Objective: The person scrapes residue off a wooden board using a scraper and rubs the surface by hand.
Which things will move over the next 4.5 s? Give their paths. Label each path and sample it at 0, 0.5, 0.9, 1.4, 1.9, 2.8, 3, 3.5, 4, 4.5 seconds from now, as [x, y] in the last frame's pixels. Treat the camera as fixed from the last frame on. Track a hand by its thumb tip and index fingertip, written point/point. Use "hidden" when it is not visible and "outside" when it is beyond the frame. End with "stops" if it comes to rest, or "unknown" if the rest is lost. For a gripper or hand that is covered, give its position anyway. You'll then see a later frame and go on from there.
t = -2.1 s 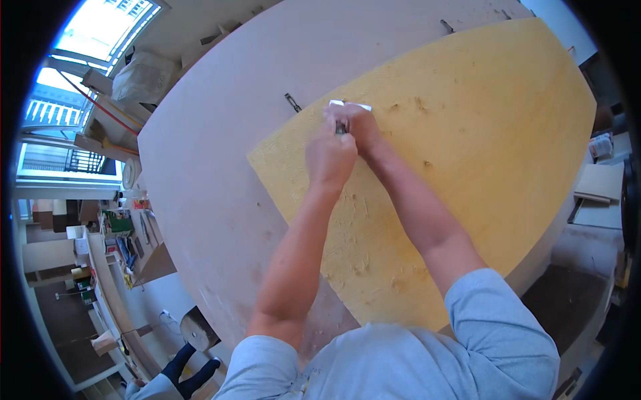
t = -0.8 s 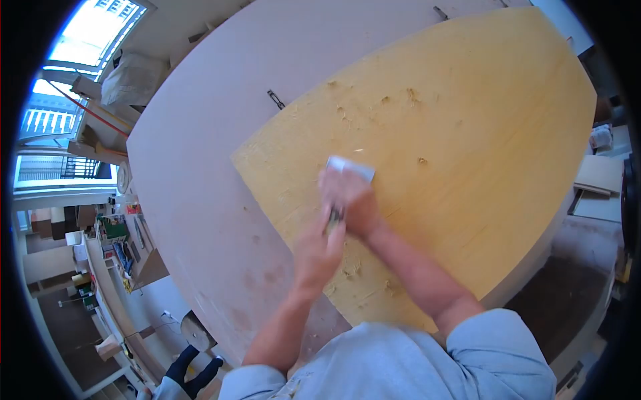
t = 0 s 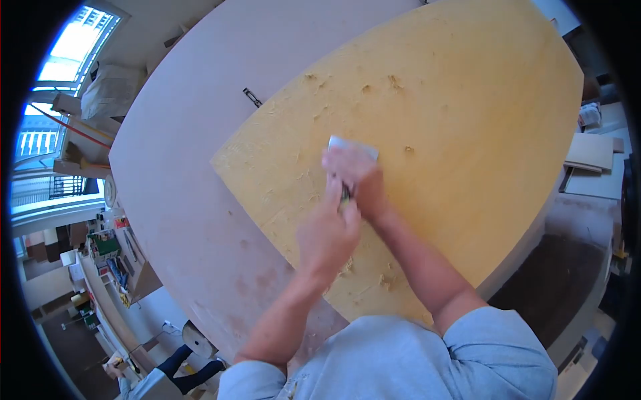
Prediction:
metal scraper with dark handle: [350, 172] [364, 145] [363, 74] [360, 63] [343, 67] [350, 64] [352, 71] [348, 99] [334, 68] [338, 67]
left hand: [350, 191]/[339, 173] [364, 164]/[354, 154] [363, 86]/[355, 87] [358, 70]/[352, 70] [338, 82]/[334, 81] [346, 79]/[340, 84] [346, 81]/[339, 85] [344, 120]/[336, 109] [331, 77]/[329, 81] [335, 76]/[328, 77]
right hand: [331, 170]/[331, 162] [344, 139]/[346, 135] [344, 78]/[346, 79] [341, 70]/[345, 68] [324, 76]/[330, 74] [331, 73]/[334, 70] [332, 78]/[337, 76] [331, 104]/[333, 99] [317, 78]/[322, 75] [321, 77]/[326, 73]

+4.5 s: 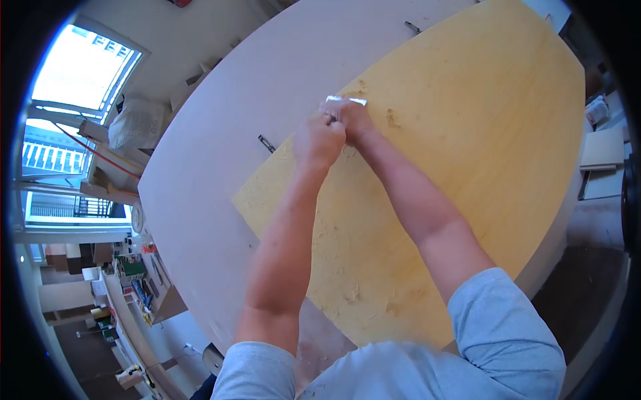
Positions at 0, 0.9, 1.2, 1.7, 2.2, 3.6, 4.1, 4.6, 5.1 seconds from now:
metal scraper with dark handle: [338, 113] [351, 184] [342, 153] [334, 155] [318, 167] [220, 248] stops
left hand: [334, 124]/[329, 124] [348, 207]/[341, 198] [340, 166]/[335, 165] [332, 169]/[328, 166] [318, 186]/[312, 180] [233, 265]/[218, 261] [234, 265]/[219, 261] unknown
right hand: [324, 123]/[329, 119] [335, 187]/[337, 180] [328, 161]/[332, 158] [318, 164]/[323, 161] [303, 174]/[306, 172] [382, 123]/[386, 119] [363, 90]/[367, 78] [347, 114]/[348, 115] [295, 175]/[297, 176]

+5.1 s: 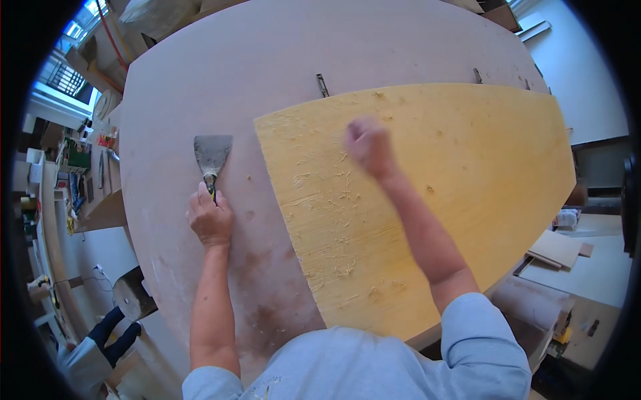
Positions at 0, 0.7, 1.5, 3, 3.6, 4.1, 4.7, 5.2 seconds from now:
metal scraper with dark handle: [211, 168] [211, 168] [211, 168] [319, 159] [326, 155] [335, 149] [343, 176] [346, 168]
left hand: [217, 193]/[201, 183] [217, 194]/[202, 183] [217, 193]/[202, 184] [318, 181]/[309, 176] [330, 173]/[319, 162] [336, 166]/[326, 148] [345, 195]/[335, 175] [347, 192]/[334, 174]
right hand: [350, 130]/[352, 132] [319, 167]/[318, 168] [439, 134]/[440, 134] [301, 156]/[308, 156] [309, 155]/[315, 157] [317, 149]/[321, 150] [327, 168]/[330, 166] [329, 160]/[332, 158]

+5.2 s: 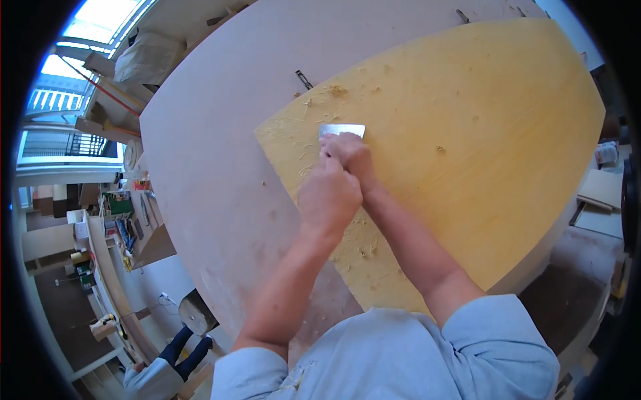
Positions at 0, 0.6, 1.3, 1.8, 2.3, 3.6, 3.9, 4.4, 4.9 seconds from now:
metal scraper with dark handle: [340, 151] [331, 179] [333, 98] [336, 107] [347, 97] [373, 101] [376, 105] [345, 109] [351, 102]
left hand: [343, 175]/[330, 161] [335, 197]/[322, 176] [334, 115]/[325, 111] [339, 123]/[329, 113] [348, 113]/[341, 100] [373, 112]/[366, 107] [372, 119]/[364, 113] [335, 126]/[334, 120] [343, 119]/[340, 112]
right hand: [323, 149]/[325, 145] [316, 173]/[317, 168] [317, 105]/[322, 105] [319, 111]/[323, 110] [333, 100]/[336, 99] [359, 98]/[364, 101] [358, 99]/[362, 101] [327, 107]/[332, 103] [336, 99]/[343, 96]

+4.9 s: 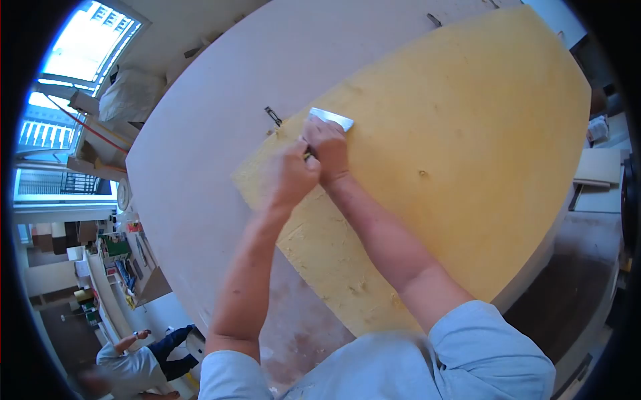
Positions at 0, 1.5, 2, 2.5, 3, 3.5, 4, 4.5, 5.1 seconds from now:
metal scraper with dark handle: [320, 137] [253, 183] [254, 179] [269, 186] [274, 195] [276, 209] [269, 220] [269, 213] [244, 188]
left hand: [313, 158]/[310, 149] [256, 202]/[244, 189] [255, 201]/[248, 190] [270, 209]/[265, 202] [278, 223]/[275, 218] [280, 235]/[277, 237] [270, 241]/[264, 223] [273, 237]/[265, 232] [250, 210]/[244, 207]
right hand: [305, 135]/[312, 131] [246, 190]/[244, 184] [246, 186]/[245, 179] [261, 192]/[258, 182] [264, 197]/[264, 194] [266, 212]/[265, 207] [259, 218]/[253, 208] [262, 216]/[259, 212] [236, 194]/[237, 188]

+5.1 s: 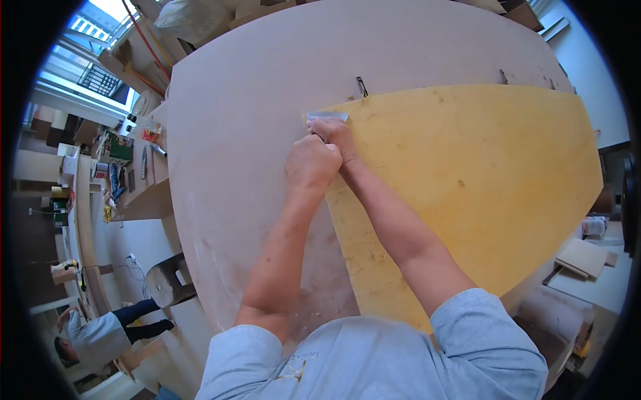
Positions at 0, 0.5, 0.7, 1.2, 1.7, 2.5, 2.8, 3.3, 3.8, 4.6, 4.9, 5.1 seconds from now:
metal scraper with dark handle: [324, 131] [324, 135] [327, 166] [325, 145] [320, 134] [317, 141] [322, 158] [336, 163] [349, 142] [359, 151] [364, 129] [368, 135]
left hand: [327, 151]/[317, 147] [323, 154]/[317, 149] [327, 188]/[321, 184] [329, 168]/[318, 166] [326, 151]/[315, 149] [322, 163]/[312, 161] [322, 184]/[313, 177] [334, 180]/[326, 173] [353, 165]/[343, 163] [356, 172]/[347, 169] [364, 145]/[354, 140] [368, 162]/[359, 157]
right hand: [310, 133]/[312, 129] [313, 139]/[314, 134] [316, 166]/[315, 160] [314, 149]/[312, 142] [310, 136]/[310, 133] [306, 146]/[307, 143] [310, 159]/[310, 156] [324, 157]/[323, 150] [336, 141]/[339, 142] [345, 149]/[347, 147] [348, 126]/[353, 127] [354, 136]/[357, 133]

